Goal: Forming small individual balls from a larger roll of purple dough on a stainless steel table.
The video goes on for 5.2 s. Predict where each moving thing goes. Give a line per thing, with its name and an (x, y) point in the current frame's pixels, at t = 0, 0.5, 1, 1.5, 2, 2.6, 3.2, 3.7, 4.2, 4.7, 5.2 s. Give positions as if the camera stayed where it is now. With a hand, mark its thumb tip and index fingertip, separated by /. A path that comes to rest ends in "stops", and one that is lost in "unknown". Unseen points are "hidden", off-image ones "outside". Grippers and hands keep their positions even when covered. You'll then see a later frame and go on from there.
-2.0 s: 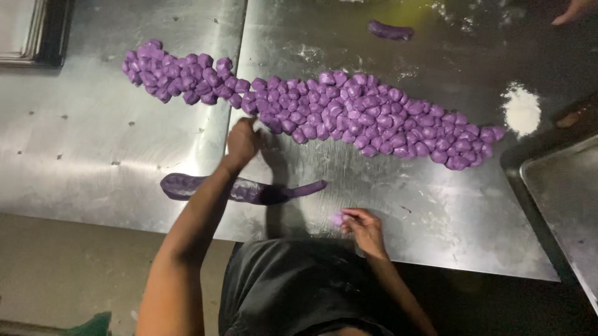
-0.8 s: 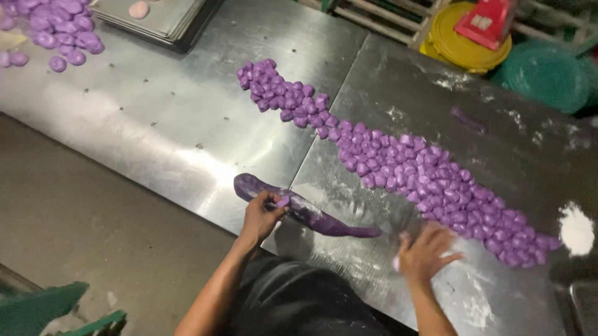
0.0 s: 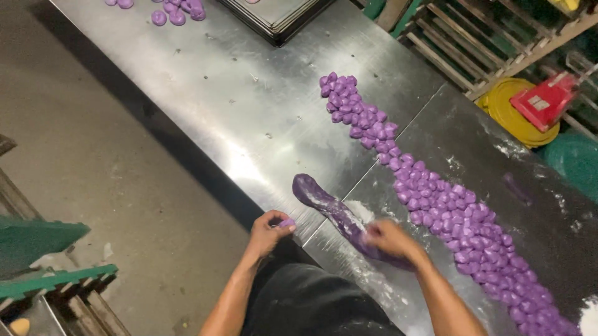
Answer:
long dark purple dough roll: (342, 218) (342, 218) (343, 217) (352, 206) (348, 211) stops
light purple dough ball: (286, 223) (287, 211) (368, 229) (380, 228) (382, 219) (407, 238) (410, 258) (446, 278) (416, 280) (431, 296) (421, 307)
left hand: (293, 229)/(289, 220) (291, 215)/(290, 204) (371, 232)/(369, 225) (383, 231)/(381, 220) (387, 218)/(386, 218) (405, 240)/(413, 232) (403, 250)/(417, 248) (436, 276)/(453, 273) (414, 269)/(428, 254) (382, 130)/(386, 125) (375, 168)/(371, 165)
right hand: (366, 240)/(373, 239) (404, 221)/(417, 207) (411, 269)/(415, 262) (417, 259)/(422, 252) (460, 274)/(456, 267) (420, 241)/(435, 222) (407, 263)/(413, 254) (453, 283)/(456, 275) (415, 289)/(417, 272) (435, 295)/(436, 294) (438, 277)/(472, 285)

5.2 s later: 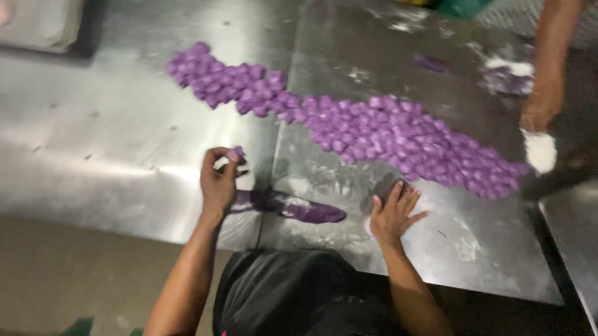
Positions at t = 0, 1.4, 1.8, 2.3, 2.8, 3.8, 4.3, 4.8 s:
long dark purple dough roll: (276, 203) (276, 203) (276, 203) (250, 190) (249, 201) (242, 188) (255, 187) (256, 197)
light purple dough ball: (237, 154) (171, 247) (228, 219) (235, 236) (144, 158) stops
left hand: (235, 156)/(231, 154) (167, 252)/(163, 244) (229, 225)/(224, 216) (243, 241)/(233, 233) (240, 204)/(246, 181) (292, 192)/(292, 165) (321, 177)/(307, 145) (292, 206)/(292, 191)
right hand: (371, 192)/(400, 181) (286, 207)/(289, 183) (314, 223)/(319, 205) (307, 218)/(305, 194) (277, 218)/(281, 189) (302, 190)/(308, 159) (328, 174)/(347, 152) (341, 224)/(348, 210)

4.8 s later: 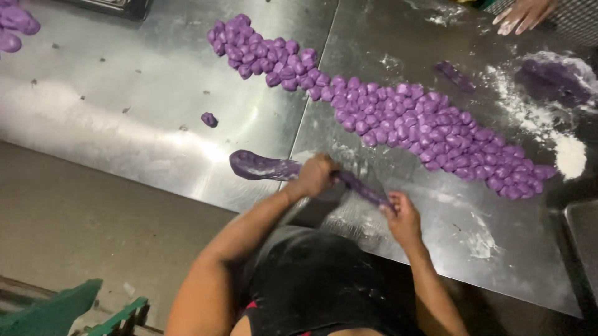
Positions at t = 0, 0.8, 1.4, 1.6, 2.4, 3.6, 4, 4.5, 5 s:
light purple dough ball: (209, 119) (275, 165) (302, 179) (319, 161) (350, 175) (387, 205) (405, 191) (408, 206) (326, 206)
light purple dough ball: hidden hidden hidden hidden hidden hidden (282, 119) (249, 177) (198, 201)
left hand: (336, 183)/(338, 168) (277, 165)/(274, 157) (296, 174)/(297, 175) (313, 162)/(314, 158) (353, 176)/(358, 167) (277, 77)/(276, 68) (287, 122)/(276, 122) (253, 176)/(237, 171) (203, 200)/(197, 198)
right hand: (382, 207)/(390, 195) (385, 184)/(392, 177) (419, 183)/(414, 176) (417, 174)/(415, 160) (362, 180)/(359, 168) (391, 207)/(391, 203) (409, 184)/(412, 186) (410, 183)/(427, 167) (323, 200)/(332, 197)

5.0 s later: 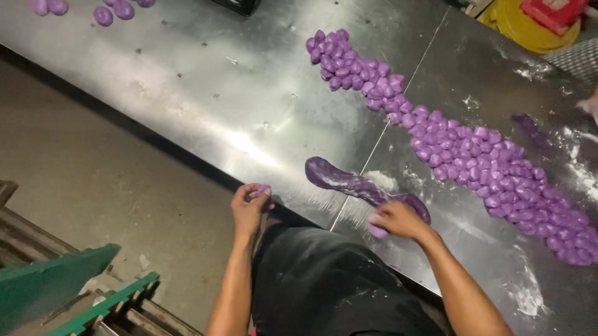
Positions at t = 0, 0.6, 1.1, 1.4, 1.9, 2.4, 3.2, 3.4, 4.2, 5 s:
long dark purple dough roll: (361, 188) (361, 188) (348, 185) (348, 175) (347, 172) (344, 170) (353, 177) stops
light purple dough ball: (263, 190) (244, 196) (325, 183) (330, 197) (327, 192) (345, 195) (368, 203) (367, 198) (415, 210) (423, 236)
left hand: (268, 191)/(261, 187) (249, 200)/(242, 186) (332, 189)/(328, 178) (340, 201)/(335, 191) (339, 199)/(333, 185) (353, 197)/(350, 188) (364, 204)/(367, 195) (359, 201)/(366, 191) (408, 210)/(413, 200) (388, 125)/(386, 117)
right hand: (373, 221)/(381, 221) (386, 201)/(406, 182) (391, 220)/(402, 211) (426, 227)/(422, 209) (427, 221)/(433, 211) (425, 218)/(428, 211) (380, 208)/(377, 190) (372, 202)/(370, 192) (423, 216)/(422, 205) (435, 239)/(431, 230)

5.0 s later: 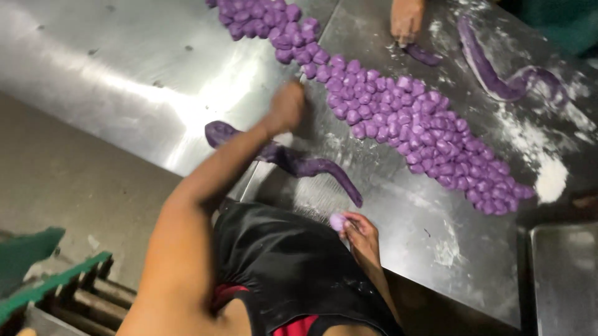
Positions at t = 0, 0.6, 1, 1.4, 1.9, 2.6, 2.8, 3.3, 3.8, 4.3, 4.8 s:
long dark purple dough roll: (282, 157) (282, 157) (282, 157) (282, 157) (282, 157) (304, 168) (305, 163) (296, 156) (299, 156) (278, 154) (278, 154)
light purple dough ball: (337, 221) (368, 221) (357, 236) (346, 240) hidden hidden hidden hidden hidden hidden hidden
light purple dough ball: hidden (246, 58) (208, 141) (159, 151) (151, 170) (239, 168) (265, 177) (248, 203) (254, 167) (274, 167) (313, 167)
left hand: (300, 101)/(298, 92) (247, 61)/(237, 61) (201, 142)/(196, 130) (160, 155)/(159, 141) (152, 173)/(156, 163) (243, 172)/(239, 158) (268, 183)/(270, 172) (248, 206)/(247, 195) (254, 163)/(255, 165) (267, 177)/(277, 161) (306, 177)/(312, 166)
right hand: (345, 225)/(343, 215) (383, 205)/(395, 200) (367, 213)/(390, 203) (345, 239)/(357, 239) (53, 153)/(40, 128) (334, 223)/(346, 208) (359, 206)/(369, 195) (348, 199)/(352, 192) (333, 203)/(343, 184) (282, 173)/(285, 156) (317, 173)/(322, 161)

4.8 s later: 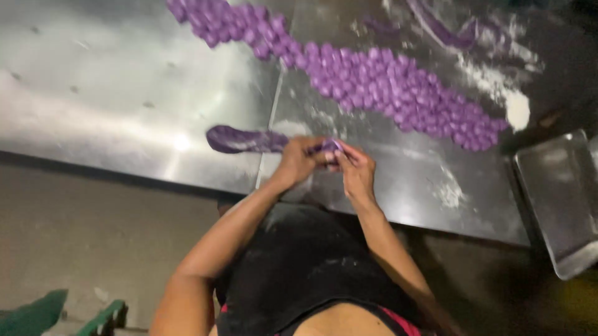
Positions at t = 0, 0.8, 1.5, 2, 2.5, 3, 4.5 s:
light purple dough ball: (332, 147) (383, 172) (377, 194) (375, 200) (369, 205) (260, 190) hidden
left hand: (330, 156)/(333, 145) (371, 180)/(377, 165) (349, 177)/(362, 146) (302, 175)/(300, 159) (278, 181)/(276, 168) (169, 195)/(165, 186) (254, 157)/(247, 140)
right hand: (337, 152)/(337, 141) (394, 177)/(389, 169) (384, 197)/(379, 189) (383, 176)/(386, 173) (372, 195)/(383, 177) (245, 181)/(251, 178) (331, 160)/(337, 150)

